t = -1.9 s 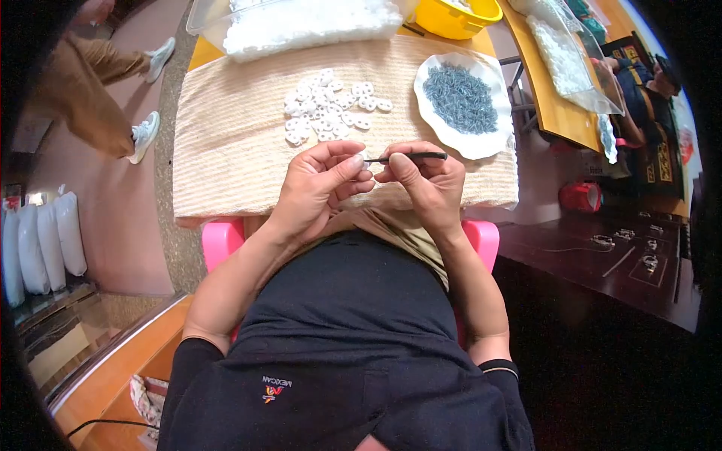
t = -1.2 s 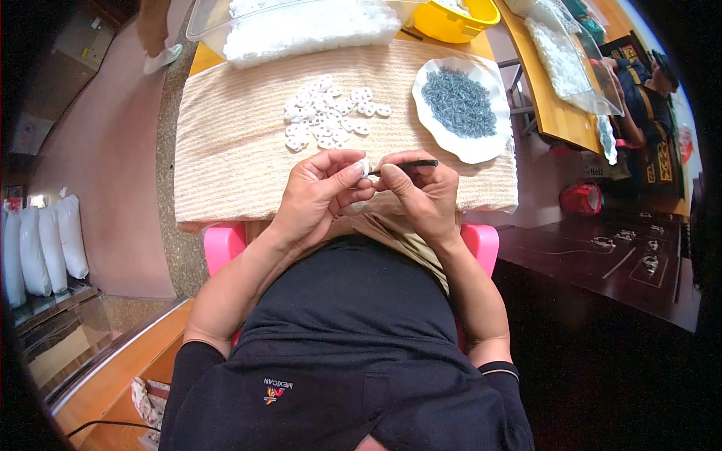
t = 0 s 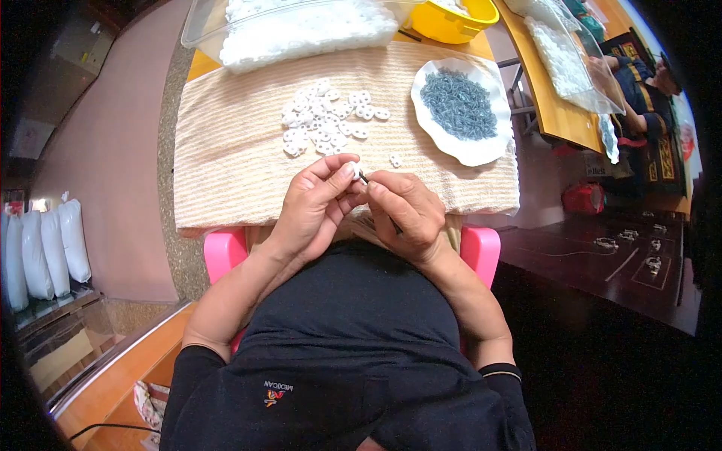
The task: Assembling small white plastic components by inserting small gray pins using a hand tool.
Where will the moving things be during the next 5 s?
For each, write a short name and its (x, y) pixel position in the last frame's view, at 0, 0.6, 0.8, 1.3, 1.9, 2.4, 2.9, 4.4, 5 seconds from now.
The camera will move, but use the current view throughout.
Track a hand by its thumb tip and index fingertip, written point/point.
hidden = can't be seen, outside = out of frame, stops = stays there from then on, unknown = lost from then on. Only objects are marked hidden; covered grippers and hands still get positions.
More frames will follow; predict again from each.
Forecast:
thin black hand tool: (372, 189) (370, 184) (370, 182) (394, 196) (388, 184) (403, 182) (407, 176) (407, 165) (409, 167)
white oval two-hole plastic housing: (354, 171) (356, 171) (357, 172) (357, 171) (369, 186) (363, 174) (362, 174) (378, 198) (379, 197)
left hand: (346, 168)/(355, 159) (345, 167)/(355, 159) (345, 167)/(355, 160) (345, 169)/(357, 156) (355, 179)/(364, 170) (350, 171)/(361, 160) (352, 173)/(363, 162) (371, 192)/(385, 184) (371, 191)/(386, 184)
right hand: (374, 190)/(375, 184) (377, 189)/(377, 184) (377, 189)/(380, 184) (375, 186)/(385, 180) (379, 178)/(386, 175) (388, 180)/(391, 171) (392, 175)/(390, 171) (394, 165)/(387, 181) (395, 168)/(389, 185)

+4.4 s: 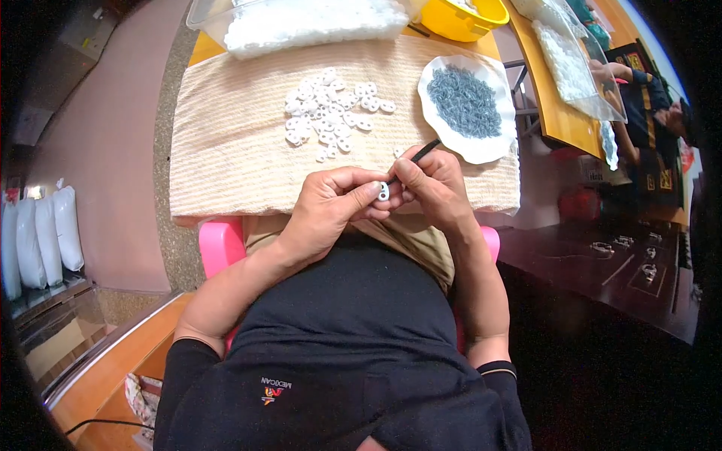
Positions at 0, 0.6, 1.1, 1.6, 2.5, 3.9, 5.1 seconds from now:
thin black hand tool: (413, 160) (414, 162) (413, 166) (413, 171) (407, 187) (411, 165) (413, 161)
white oval two-hole plastic housing: (382, 192) (383, 191) (381, 193) (373, 176) (366, 171) (373, 185) (379, 188)
left hand: (375, 185)/(389, 178) (376, 185)/(390, 178) (376, 188)/(385, 183) (363, 171)/(373, 166) (353, 166)/(364, 161) (365, 176)/(373, 173) (377, 198)/(380, 177)
right hand: (400, 159)/(392, 175) (401, 162)/(393, 179) (396, 172)/(394, 185) (396, 173)/(389, 170) (387, 186)/(388, 174) (393, 168)/(388, 177) (398, 160)/(389, 175)

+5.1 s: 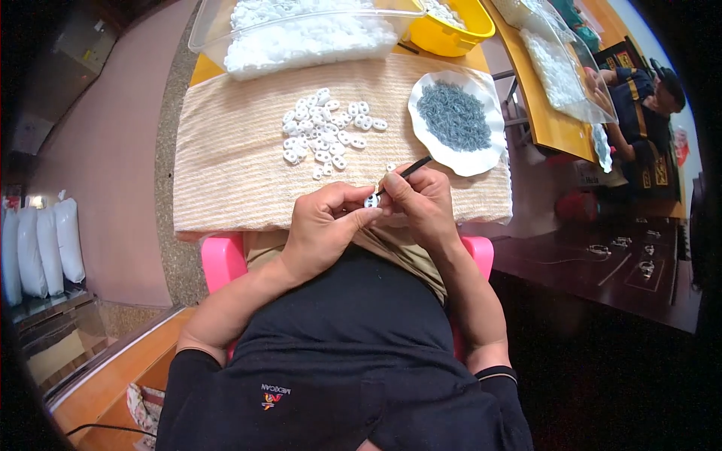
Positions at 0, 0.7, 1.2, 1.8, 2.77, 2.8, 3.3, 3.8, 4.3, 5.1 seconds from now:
thin black hand tool: (404, 175) (408, 175) (407, 180) (407, 180) (413, 194) (412, 194) (402, 199) (398, 204) (397, 199) (405, 199)
white oval two-hole plastic housing: (372, 202) (373, 201) (374, 203) (370, 196) (374, 203) (374, 203) (362, 194) (354, 191) (352, 186) (359, 187)
left hand: (371, 212)/(372, 192) (375, 213)/(377, 192) (377, 216)/(373, 193) (376, 209)/(368, 188) (375, 215)/(375, 189) (375, 215)/(375, 189) (366, 206)/(363, 182) (362, 203)/(356, 178) (359, 196)/(354, 173) (364, 199)/(362, 173)
right hand: (389, 175)/(382, 189) (394, 177)/(385, 192) (395, 185)/(390, 199) (395, 182)/(384, 191) (398, 200)/(393, 205) (398, 200)/(393, 205) (383, 199)/(378, 200) (376, 204)/(373, 195) (380, 199)/(376, 187) (390, 194)/(381, 196)

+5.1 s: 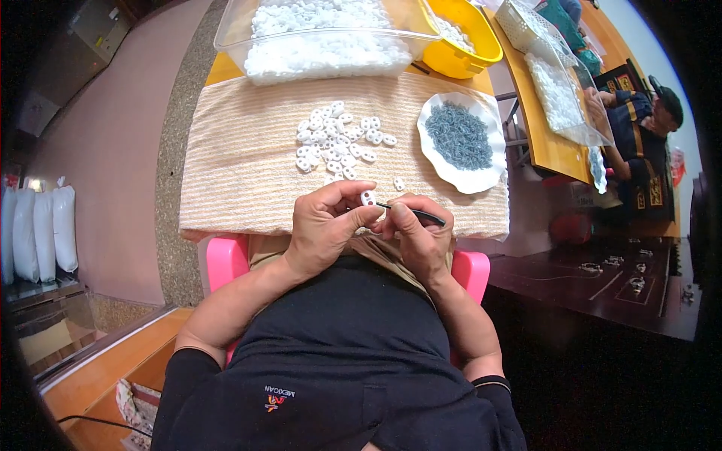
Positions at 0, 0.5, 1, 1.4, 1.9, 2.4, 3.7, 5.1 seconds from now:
white oval two-hole plastic housing: (369, 198) (369, 203) (366, 195) (365, 188) (363, 190) (366, 193) (375, 199) (382, 213)
left hand: (373, 210)/(373, 186) (373, 214)/(373, 192) (366, 200)/(369, 185) (350, 181)/(373, 184) (350, 184)/(378, 181) (354, 185)/(380, 182) (365, 197)/(375, 192) (382, 224)/(388, 204)
right hand: (399, 207)/(389, 209) (389, 208)/(383, 208) (391, 205)/(389, 198) (397, 203)/(397, 195) (399, 210)/(396, 202) (398, 212)/(394, 205) stops

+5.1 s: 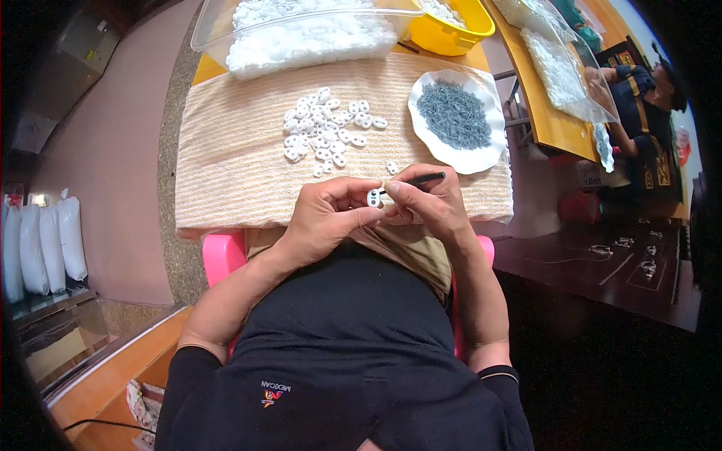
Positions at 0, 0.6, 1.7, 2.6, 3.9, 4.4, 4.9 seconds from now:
thin black hand tool: (411, 183) (416, 194) (399, 199) (400, 200) (437, 179) hidden hidden
white oval two-hole plastic housing: (375, 198) (381, 208) (359, 190) (366, 195) (324, 156) (334, 162) (338, 166)
left hand: (375, 210)/(381, 189) (377, 221)/(382, 198) (364, 201)/(360, 181) (367, 204)/(363, 187) (330, 158)/(329, 148) (338, 163)/(338, 153) (343, 169)/(343, 158)
right hand: (391, 187)/(390, 193) (402, 198)/(400, 206) (382, 195)/(376, 191) (388, 197)/(382, 192) (435, 178)/(444, 165) (412, 178)/(420, 169) (395, 174)/(399, 172)

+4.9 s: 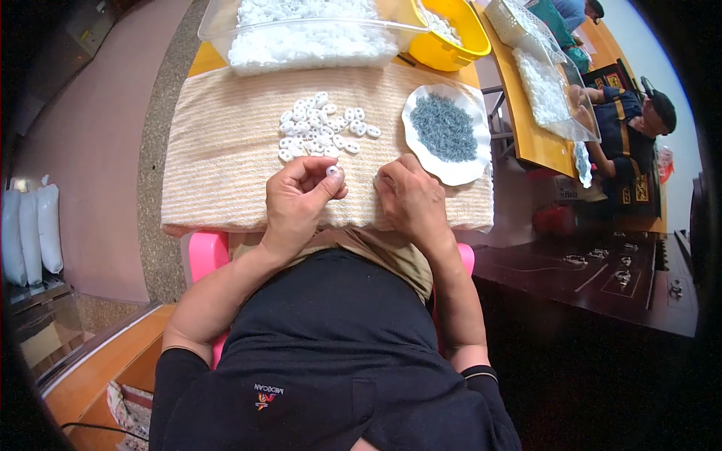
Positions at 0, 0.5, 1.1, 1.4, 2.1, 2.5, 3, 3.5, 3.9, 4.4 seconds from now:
white oval two-hole plastic housing: (333, 171) (338, 176) (349, 187) (352, 190) (355, 191) (357, 196) (352, 196) (344, 189) (347, 189) (355, 191)
small white plastic insert: hidden hidden (375, 186) (376, 186) (382, 181) (367, 191) (362, 191) (353, 184) (355, 184) (373, 178)
left hand: (338, 175)/(337, 164) (341, 179)/(341, 169) (350, 190)/(351, 180) (353, 191)/(356, 183) (357, 196)/(360, 187) (359, 198)/(362, 191) (355, 196)/(354, 193) (349, 187)/(347, 185) (349, 188)/(348, 184) (354, 194)/(358, 183)
right hand: (384, 182)/(388, 180) (384, 185)/(387, 181) (379, 187)/(376, 175) (377, 186)/(372, 177) (384, 181)/(378, 169) (374, 194)/(367, 183) (368, 196)/(361, 184) (360, 197)/(358, 184) (364, 191)/(359, 185) (379, 179)/(373, 180)

